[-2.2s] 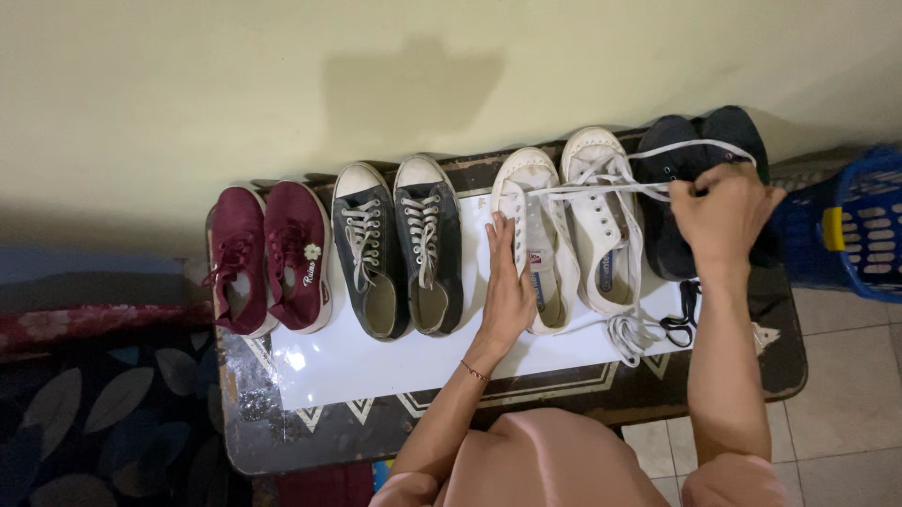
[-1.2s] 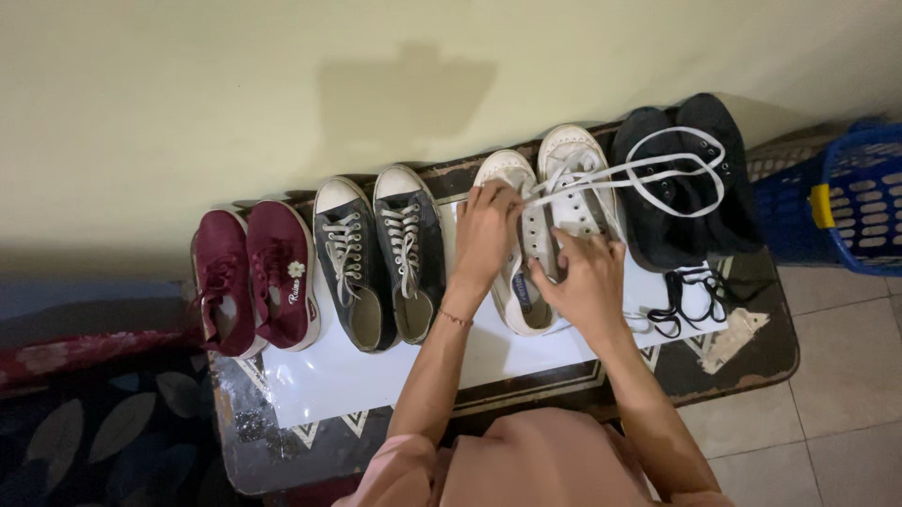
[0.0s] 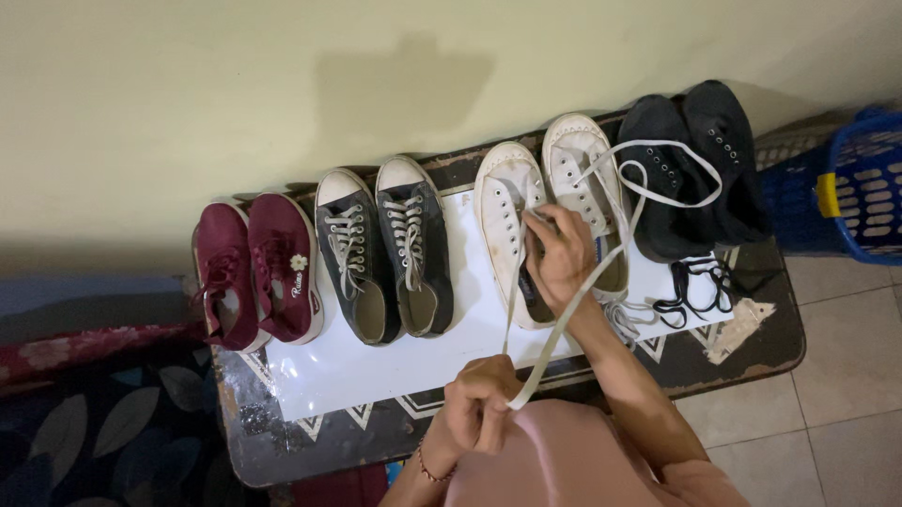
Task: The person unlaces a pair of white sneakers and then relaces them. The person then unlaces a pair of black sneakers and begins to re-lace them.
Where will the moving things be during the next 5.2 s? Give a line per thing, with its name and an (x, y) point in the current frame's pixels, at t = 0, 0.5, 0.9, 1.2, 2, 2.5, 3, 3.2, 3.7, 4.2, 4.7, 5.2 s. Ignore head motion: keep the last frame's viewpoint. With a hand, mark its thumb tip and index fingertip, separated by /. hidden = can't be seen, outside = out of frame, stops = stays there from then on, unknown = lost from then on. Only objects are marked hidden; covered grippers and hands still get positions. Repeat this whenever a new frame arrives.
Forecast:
white shoelace: (599, 268) (584, 274) (600, 267) (607, 268) (618, 266) (613, 264) (608, 278) (592, 276) (571, 269) (578, 271) (554, 308) (536, 302)
left hand: (509, 387)/(504, 393) (496, 363)/(495, 360) (493, 342)/(487, 347) (529, 248)/(529, 244) (531, 226)/(541, 218) (521, 232)/(533, 222) (510, 232)/(522, 220) (511, 236)/(524, 219) (514, 259)/(523, 241) (503, 263)/(524, 256) (433, 248)/(447, 250) (517, 291)/(528, 299)
right hand: (528, 232)/(524, 210) (527, 239)/(524, 227) (559, 232)/(555, 218) (570, 246)/(561, 233) (744, 259)/(755, 265) (592, 180)/(592, 175) (586, 178)/(590, 170) (549, 225)/(546, 217) (525, 255)/(520, 236) (523, 277)/(534, 265) (519, 336)/(502, 305) (553, 294)/(534, 278)

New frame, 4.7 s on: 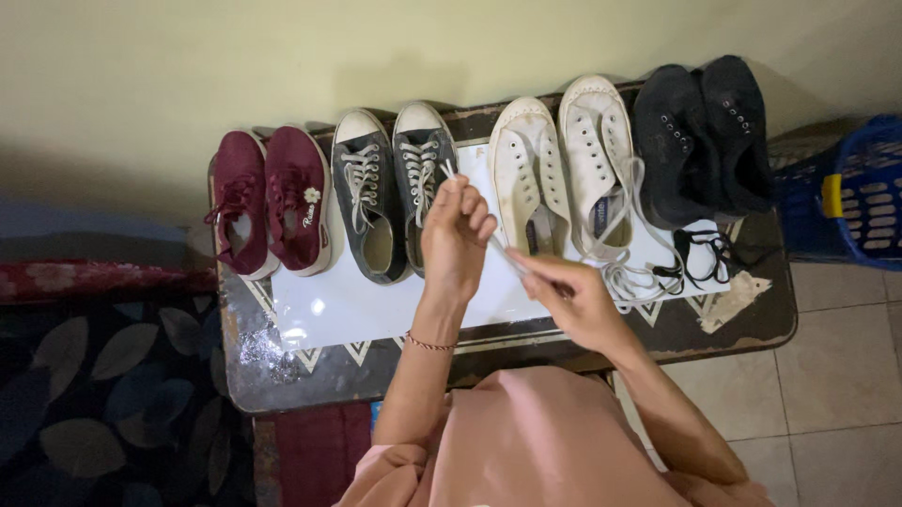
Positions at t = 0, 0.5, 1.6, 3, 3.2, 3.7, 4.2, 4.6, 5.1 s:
white shoelace: (564, 256) (547, 246) (525, 216) (552, 241) (540, 222) (509, 240) (526, 240) (496, 228) (555, 247)
left hand: (453, 184)/(466, 188) (529, 237)/(538, 249) (521, 221)/(521, 190) (563, 257)/(572, 268) (539, 227)/(565, 242) (473, 186)/(505, 192) (525, 225)/(554, 240) (474, 194)/(511, 185) (565, 260)/(575, 261)
right hand: (526, 282)/(512, 251) (567, 232)/(550, 216) (547, 206)/(539, 185) (568, 222)/(565, 205) (561, 208)/(557, 186) (543, 274)/(529, 245) (555, 216)/(554, 193) (526, 274)/(519, 252) (566, 228)/(564, 218)

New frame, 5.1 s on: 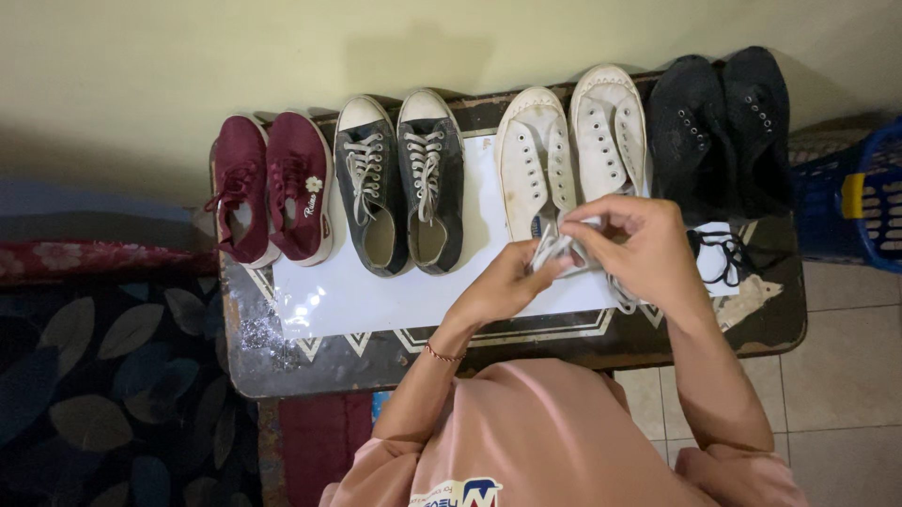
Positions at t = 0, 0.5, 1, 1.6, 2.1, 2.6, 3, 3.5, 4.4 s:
white shoelace: (555, 251) (532, 241) (548, 294) (547, 303) (548, 300) (525, 286) stops
left hand: (566, 263)/(576, 262) (521, 233)/(559, 225) (552, 304)/(549, 283) (532, 310)/(533, 296) (527, 309)/(531, 286) (478, 295)/(475, 281) (429, 258)/(420, 250) (442, 210)/(423, 210) (388, 201)/(347, 163)
right hand: (567, 231)/(565, 220) (533, 272)/(543, 245) (551, 316)/(552, 310) (548, 316)/(550, 298) (602, 297)/(599, 280) (561, 294)/(557, 289) (476, 239)/(472, 232) (434, 172)/(431, 164) (460, 197)/(475, 155)

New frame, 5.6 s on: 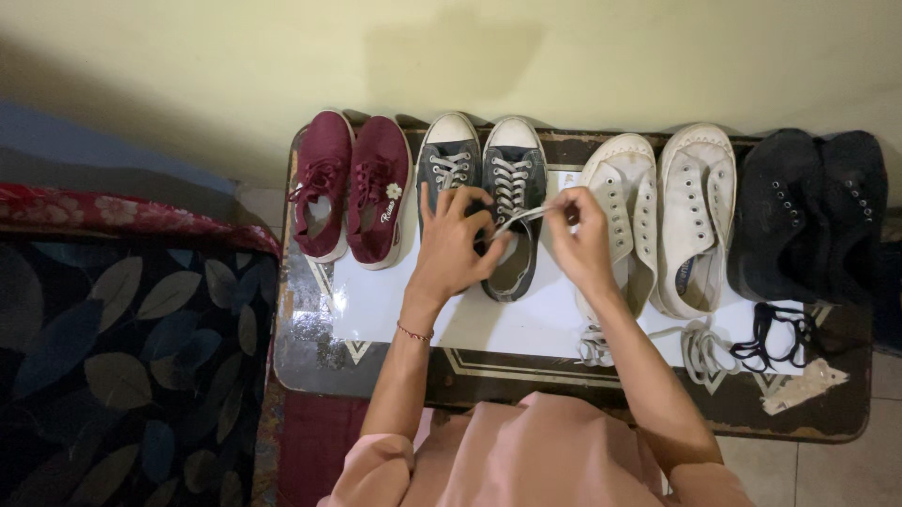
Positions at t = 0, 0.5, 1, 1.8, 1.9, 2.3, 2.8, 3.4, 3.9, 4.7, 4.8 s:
left hand: (507, 240)/(487, 242) (395, 182)/(379, 205) (507, 236)/(503, 218) (524, 224)/(522, 218) (511, 222)/(509, 218) (532, 236)/(523, 219) (485, 193)/(481, 194) (489, 220)/(476, 215) (501, 240)/(491, 233) (493, 233)/(481, 237) (492, 233)/(482, 237)
right hand: (549, 207)/(555, 207) (641, 189)/(670, 185) (533, 234)/(541, 235) (544, 233)/(551, 235) (544, 232)/(551, 237) (544, 233)/(551, 235) (545, 232)/(552, 237) (536, 231)/(546, 216) (523, 181)/(516, 166) (559, 198)/(564, 197) (567, 199)/(572, 196)

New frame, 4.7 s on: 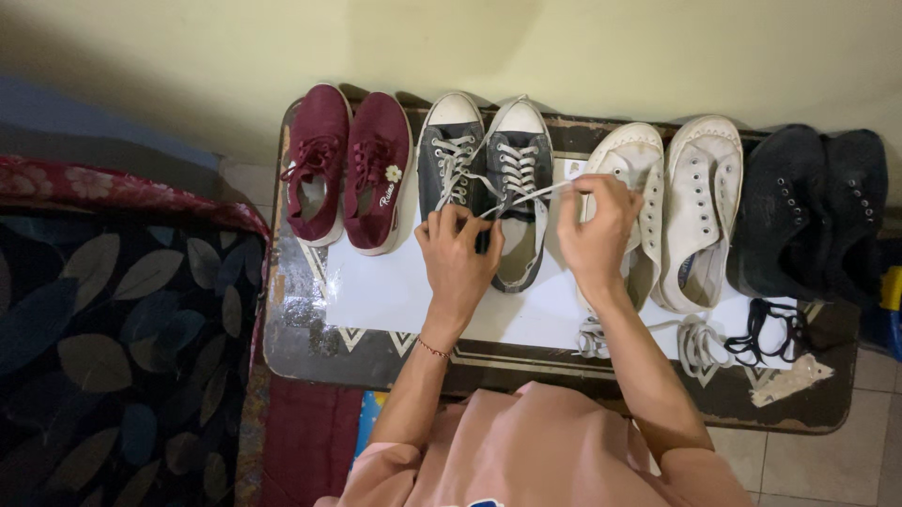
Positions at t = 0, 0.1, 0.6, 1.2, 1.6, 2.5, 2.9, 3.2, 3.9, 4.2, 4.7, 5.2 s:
left hand: (499, 225)/(487, 228) (498, 224)/(488, 228) (499, 224)/(487, 227) (499, 225)/(487, 219) (528, 209)/(528, 194) (506, 202)/(507, 178) (535, 203)/(528, 197) (502, 183)/(494, 183) (467, 185)/(454, 189) (508, 229)/(493, 226) (500, 228)/(489, 232) (499, 228)/(489, 234)
right hand: (568, 190)/(573, 189) (576, 190)/(581, 188) (520, 211)/(526, 206) (606, 197)/(630, 193) (547, 226)/(555, 226) (554, 223)/(561, 230) (555, 224)/(562, 229) (556, 223)/(561, 230) (554, 220)/(565, 205) (523, 214)/(524, 191) (554, 193)/(558, 193) (537, 209)/(546, 176)

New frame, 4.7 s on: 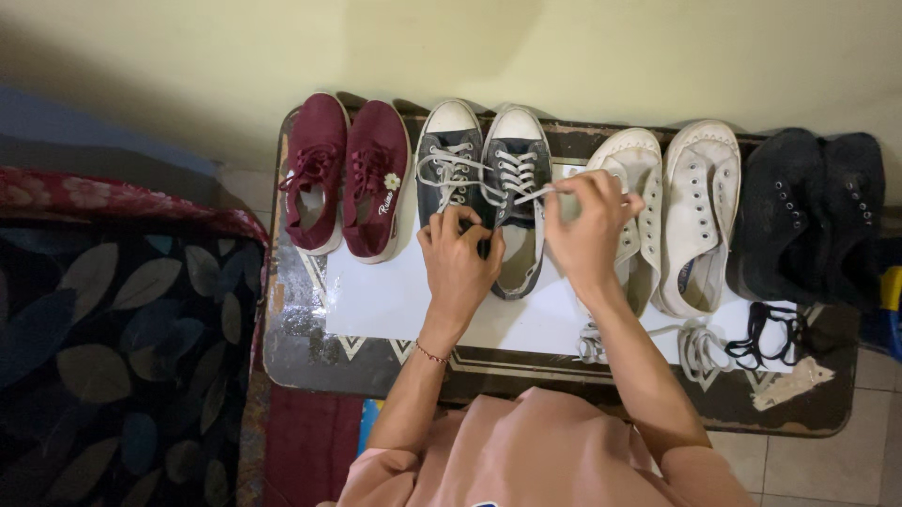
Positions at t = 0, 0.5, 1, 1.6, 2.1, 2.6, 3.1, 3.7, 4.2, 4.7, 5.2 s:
grayish shoelace: (514, 179) (514, 179) (514, 176) (517, 177) (521, 183) (521, 183) (534, 179) (530, 183) (532, 182) (527, 181) (521, 183)
left hand: (500, 233)/(488, 237) (498, 233)/(488, 239) (499, 230)/(488, 237) (498, 231)/(487, 238) (504, 222)/(491, 221) (489, 227)/(477, 230) (538, 212)/(532, 203) (497, 209)/(521, 184) (508, 168)/(500, 171) (529, 212)/(513, 205) (471, 165)/(460, 169)
right hand: (552, 197)/(556, 197) (536, 214)/(544, 180) (543, 212)/(552, 215) (656, 193)/(662, 202) (541, 224)/(553, 231) (564, 231)/(573, 241) stops

